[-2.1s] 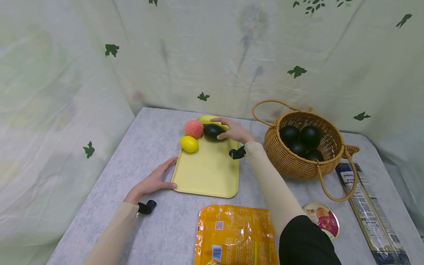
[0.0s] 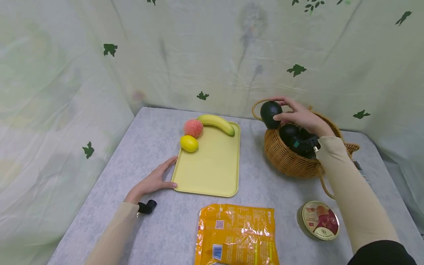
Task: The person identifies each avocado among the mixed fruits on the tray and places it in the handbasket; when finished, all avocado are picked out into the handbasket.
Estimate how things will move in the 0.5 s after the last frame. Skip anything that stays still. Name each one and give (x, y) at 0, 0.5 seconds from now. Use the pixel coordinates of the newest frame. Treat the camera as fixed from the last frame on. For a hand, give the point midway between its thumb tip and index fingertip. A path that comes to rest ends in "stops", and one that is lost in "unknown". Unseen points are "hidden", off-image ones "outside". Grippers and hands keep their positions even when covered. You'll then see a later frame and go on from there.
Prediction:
dark green avocado: (271, 114) (310, 126)
right hand: (265, 108) (303, 116)

